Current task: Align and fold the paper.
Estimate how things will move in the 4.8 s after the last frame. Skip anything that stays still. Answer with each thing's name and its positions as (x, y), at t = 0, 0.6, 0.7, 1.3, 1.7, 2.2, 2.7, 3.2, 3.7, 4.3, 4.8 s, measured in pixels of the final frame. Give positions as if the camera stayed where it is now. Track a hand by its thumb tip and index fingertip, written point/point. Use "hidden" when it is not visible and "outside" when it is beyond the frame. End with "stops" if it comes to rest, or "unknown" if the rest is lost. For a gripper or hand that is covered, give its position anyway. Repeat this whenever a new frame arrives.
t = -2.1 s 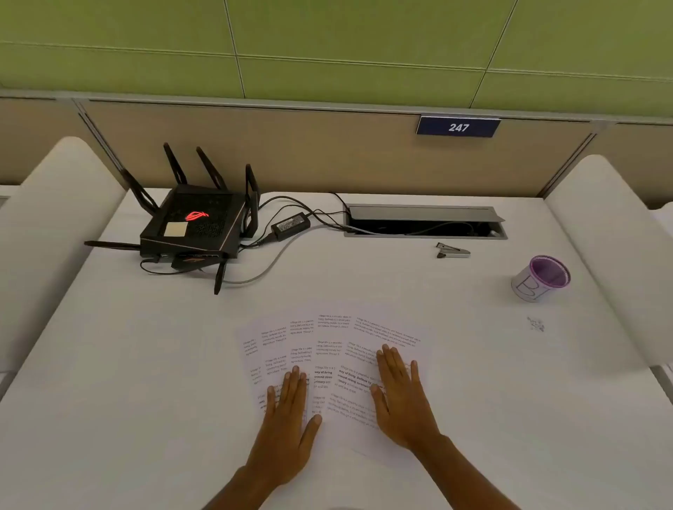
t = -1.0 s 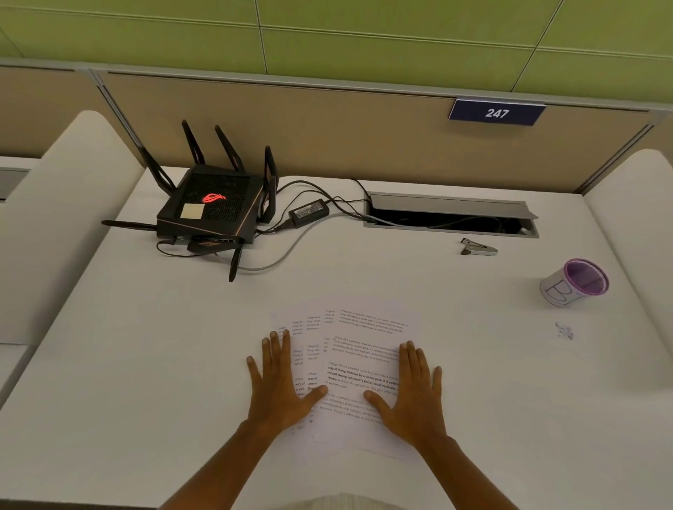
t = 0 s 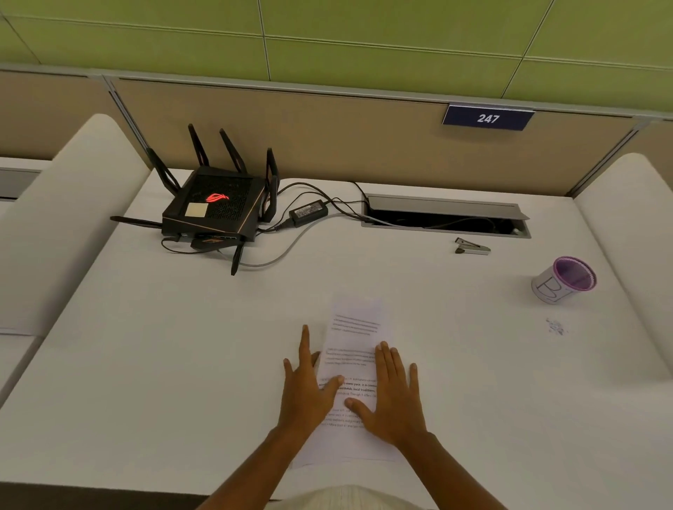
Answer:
stack of printed paper sheets: (352, 381) (357, 366) (362, 370) (396, 316) (392, 316) (354, 302) (374, 317) (381, 319) (379, 333) (361, 326) (384, 327)
left hand: (344, 375)/(307, 326) (329, 364)/(311, 332) (333, 363)/(319, 332) (359, 321)/(341, 299) (363, 326)/(340, 301) (332, 316)/(317, 299) (316, 321)/(304, 307) (332, 322)/(328, 309) (331, 330)/(324, 323) (315, 334)/(309, 323) (321, 346)/(324, 332)
right hand: (347, 396)/(380, 347) (385, 365)/(401, 344) (388, 361)/(398, 344) (421, 324)/(433, 307) (415, 332)/(426, 315) (414, 348)/(416, 338) (423, 343)/(429, 328) (437, 332)/(436, 322) (423, 345)/(425, 336) (431, 330)/(428, 321) (409, 330)/(412, 314)

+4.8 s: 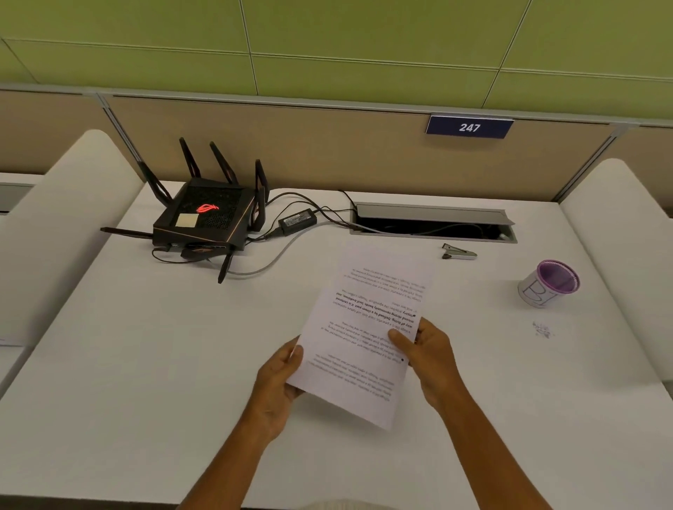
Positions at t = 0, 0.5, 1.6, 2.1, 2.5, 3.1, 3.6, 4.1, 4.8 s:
stack of printed paper sheets: (365, 331) (368, 312) (329, 307) (342, 325) (363, 331) (359, 332) (356, 335) (362, 357) (369, 375)
left hand: (303, 351)/(307, 337) (331, 309)/(331, 300) (308, 321)/(307, 310) (320, 339)/(313, 323) (293, 327)/(286, 307) (300, 335)/(298, 325) (303, 345)/(298, 333) (318, 345)/(319, 329) (344, 336)/(350, 333)
right hand: (390, 333)/(393, 318) (396, 326)/(396, 312) (391, 344)/(393, 333) (386, 354)/(396, 335) (409, 336)/(415, 323) (402, 340)/(408, 330) (409, 330)/(412, 318) (398, 315)/(394, 312) (384, 311)/(382, 307)

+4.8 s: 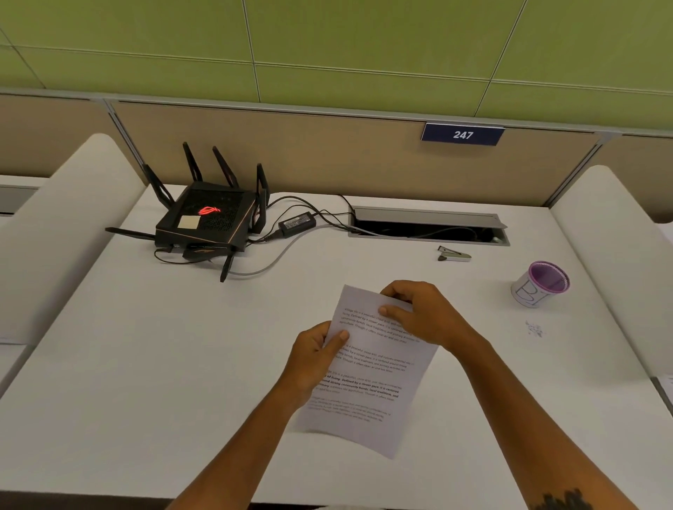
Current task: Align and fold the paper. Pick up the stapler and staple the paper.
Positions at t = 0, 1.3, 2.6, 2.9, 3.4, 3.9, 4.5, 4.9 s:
stack of printed paper sheets: (368, 368) (360, 353) (350, 375) (347, 388) (347, 399) (347, 400) (347, 394) (342, 392)
small metal stapler: (453, 254) (450, 250) (401, 290) (388, 303) (379, 316) stops
left hand: (344, 331)/(350, 328) (343, 309)/(351, 311) (342, 325)/(349, 326) (342, 332)/(348, 337) (344, 340)/(350, 344) (345, 337)/(350, 342) (348, 334)/(353, 337) (379, 332)/(372, 318)
right hand: (382, 307)/(380, 303) (438, 269)/(454, 247) (388, 305)/(385, 290) (378, 318)/(373, 302) (371, 332)/(366, 314) (371, 331)/(368, 316) (374, 329)/(371, 317) (373, 326)/(365, 318)

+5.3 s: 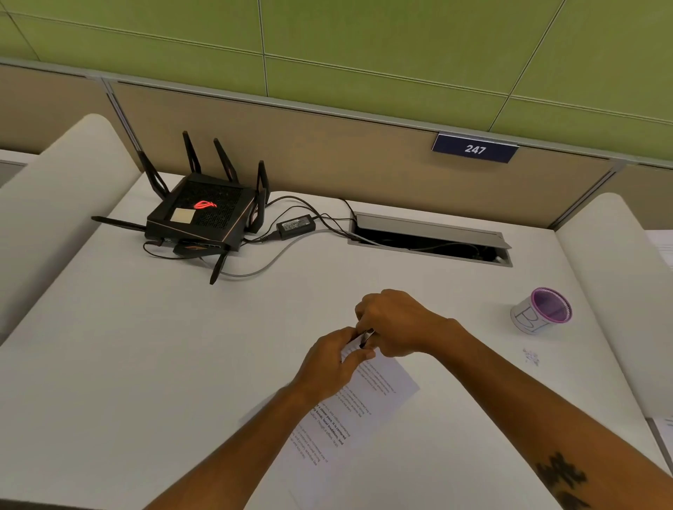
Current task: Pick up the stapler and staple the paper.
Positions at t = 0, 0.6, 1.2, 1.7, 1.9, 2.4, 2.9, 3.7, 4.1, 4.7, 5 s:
stack of printed paper sheets: (331, 415) (331, 412) (343, 383) (371, 381) (368, 371) (371, 340) (365, 339) (350, 343) (340, 318) (329, 295) (328, 294)
small metal stapler: (368, 336) (376, 316) (369, 332) (378, 331) (398, 329) (423, 337) (406, 347) (420, 346) (397, 307) (375, 288) (373, 287)
left hand: (367, 344)/(362, 344) (354, 342)/(353, 323) (339, 312)/(338, 304) (349, 320)/(354, 307) (363, 332)/(359, 306) (396, 393)/(360, 318) (350, 365)/(349, 326) (318, 333)/(322, 297) (315, 296)/(316, 271) (309, 282)/(304, 259) (311, 284)/(294, 255)
right hand: (367, 339)/(359, 334) (367, 326)/(365, 309) (349, 340)/(360, 320) (361, 329)/(361, 331) (377, 320)/(374, 327) (398, 316)/(391, 322) (386, 326)/(367, 326) (395, 343)/(401, 340) (377, 307)/(383, 311) (362, 290)/(368, 293) (362, 289)/(368, 291)

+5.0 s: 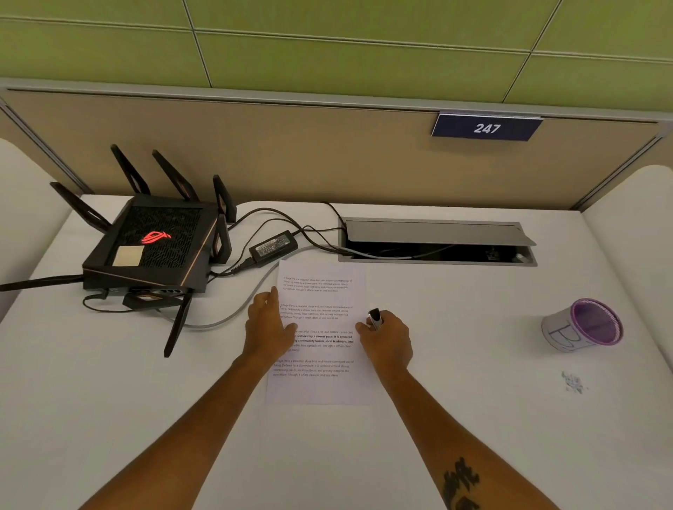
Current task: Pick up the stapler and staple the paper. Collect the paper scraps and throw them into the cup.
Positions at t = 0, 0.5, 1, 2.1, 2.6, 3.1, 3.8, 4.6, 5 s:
small metal stapler: (375, 319) (382, 319) (419, 319) (481, 283) (487, 285) stops
left hand: (298, 324)/(274, 288) (302, 325)/(277, 295) (331, 376)/(304, 337) (359, 411)/(326, 366) (384, 423)/(348, 372) (452, 459)/(415, 398) (464, 463)/(437, 409) (458, 457)/(437, 409) (457, 456)/(437, 408)
right hand: (361, 324)/(369, 325) (375, 326)/(378, 320) (416, 326)/(420, 315) (488, 299)/(482, 271) (478, 357)/(489, 325) (545, 416)/(557, 384) (574, 410)/(595, 379) (569, 396)/(561, 381) (585, 414)/(573, 407)

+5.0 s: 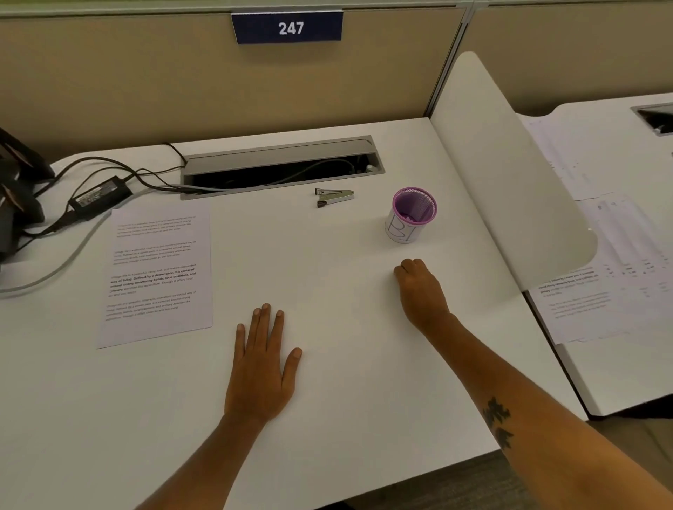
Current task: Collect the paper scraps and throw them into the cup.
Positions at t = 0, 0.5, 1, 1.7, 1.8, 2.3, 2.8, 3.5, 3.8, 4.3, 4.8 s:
bunch of tiny paper scraps: (405, 269) (434, 260) (428, 202) hidden hidden hidden hidden hidden hidden hidden hidden
right hand: (418, 291)/(407, 286) (435, 262)/(435, 255) (429, 206)/(428, 199) (429, 198)/(425, 195) (431, 212)/(432, 211) (408, 294)/(431, 271) (398, 281)/(413, 257) (405, 288)/(410, 265) (402, 292)/(410, 267) (399, 289)/(412, 266) (395, 276)/(397, 268)

